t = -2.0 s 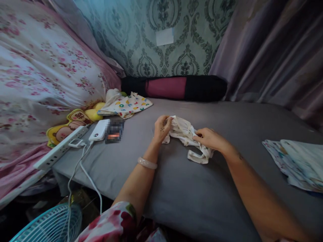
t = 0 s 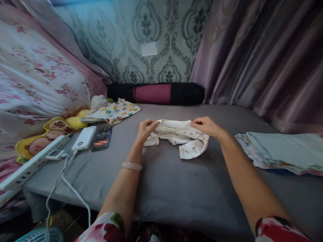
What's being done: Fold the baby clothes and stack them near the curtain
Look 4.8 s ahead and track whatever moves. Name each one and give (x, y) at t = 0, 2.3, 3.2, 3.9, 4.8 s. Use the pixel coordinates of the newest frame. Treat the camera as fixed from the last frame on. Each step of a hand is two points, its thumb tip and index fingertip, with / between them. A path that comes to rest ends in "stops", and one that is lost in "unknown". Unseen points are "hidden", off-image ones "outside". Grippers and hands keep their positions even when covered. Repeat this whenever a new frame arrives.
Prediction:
white patterned baby shirt: (178, 134) (176, 119) (178, 110) (175, 126) (172, 144)
left hand: (159, 123)/(158, 124) (165, 92)/(161, 93) (162, 78)/(161, 82) (156, 81)/(154, 86) (163, 119)/(161, 121)
right hand: (190, 124)/(192, 128) (197, 93)/(202, 94) (195, 84)/(198, 88) (198, 88)/(199, 93) (186, 121)/(187, 123)

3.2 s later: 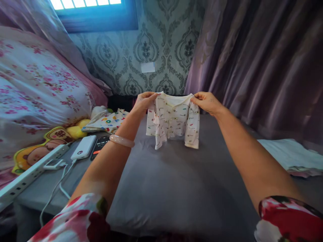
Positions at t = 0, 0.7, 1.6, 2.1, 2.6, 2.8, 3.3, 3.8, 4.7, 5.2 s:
white patterned baby shirt: (174, 119) (172, 133) (170, 152) (169, 143) (169, 144) (168, 144) (170, 140) stops
left hand: (160, 93)/(159, 96) (155, 95)/(153, 99) (160, 127)/(158, 130) (160, 122)/(158, 124) (162, 121)/(161, 123) (161, 122)/(160, 124) (179, 129)/(181, 127) (187, 131)/(187, 128) (192, 135)/(188, 129) (189, 137)/(187, 128)
right hand: (187, 98)/(190, 101) (190, 101)/(191, 105) (182, 130)/(182, 131) (180, 124)/(181, 125) (178, 123)/(179, 124) (179, 123)/(179, 124) (197, 135)/(198, 138) (212, 135)/(210, 134) (216, 135)/(213, 134) (185, 127)/(183, 127)

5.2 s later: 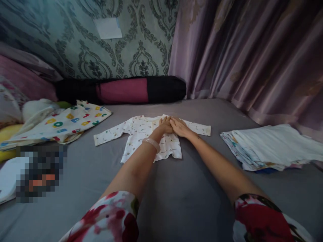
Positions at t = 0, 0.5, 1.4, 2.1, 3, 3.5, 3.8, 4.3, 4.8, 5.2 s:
white patterned baby shirt: (151, 137) (151, 137) (153, 137) (154, 137) (153, 135) (154, 137) (155, 137) (155, 136) stops
left hand: (178, 131)/(174, 119) (180, 131)/(176, 119) (182, 160)/(179, 154) (186, 151)/(185, 153) (137, 140)/(140, 136) (128, 142)/(128, 140) (129, 142)/(128, 140) (120, 135)/(122, 135) (109, 137)/(108, 137) (94, 138)/(91, 139)
right hand: (172, 120)/(169, 119) (178, 124)/(180, 121) (186, 128)/(184, 123) (181, 128)/(178, 129) (158, 142)/(161, 132) (158, 122)/(163, 118) (159, 121)/(163, 120) (138, 125)/(140, 119) (132, 124)/(137, 119) (132, 124)/(133, 118)

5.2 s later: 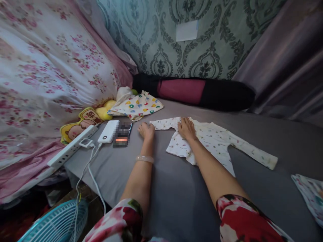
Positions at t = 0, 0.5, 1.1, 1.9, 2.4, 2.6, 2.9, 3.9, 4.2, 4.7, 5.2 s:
right hand: (179, 123)/(181, 118) (176, 124)/(177, 120) (174, 125)/(178, 119) (174, 126)/(178, 120) (204, 128)/(202, 125) (228, 147)/(226, 150) (229, 168)/(231, 173) (202, 167)/(197, 160) (201, 162)/(199, 162) (205, 154)/(203, 155) (200, 160)/(194, 158)

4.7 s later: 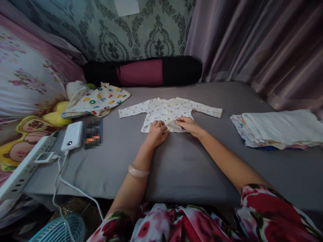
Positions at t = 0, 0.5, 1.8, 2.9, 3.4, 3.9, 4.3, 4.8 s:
left hand: (168, 131)/(168, 131) (166, 126)/(166, 129) (170, 129)/(170, 122) (171, 131)/(169, 122) (173, 121)/(170, 122) (188, 107)/(191, 104) (192, 110)/(190, 102) (190, 109)/(187, 99)
right hand: (174, 122)/(174, 124) (172, 129)/(168, 129) (173, 103)/(174, 100) (221, 113)/(221, 112) (212, 96)/(210, 97) (221, 90)/(218, 91) (219, 87)/(214, 88) (201, 89)/(198, 90)

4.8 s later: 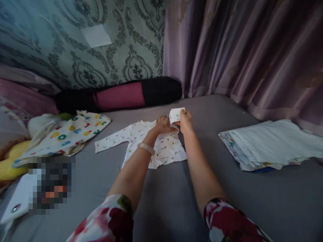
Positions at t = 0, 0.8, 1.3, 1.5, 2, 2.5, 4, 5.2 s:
left hand: (175, 129)/(171, 118) (150, 128)/(151, 125) (145, 131)/(147, 127) (145, 132)/(147, 128) (145, 133)/(147, 129) (146, 132)/(149, 129) (148, 133)/(153, 129) (130, 139)/(133, 136)
right hand: (182, 109)/(179, 110) (158, 117)/(154, 120) (147, 133)/(148, 127) (150, 131)/(153, 125) (164, 126)/(169, 120) (163, 125)/(166, 119) (164, 124)/(163, 118) (147, 133)/(152, 125)

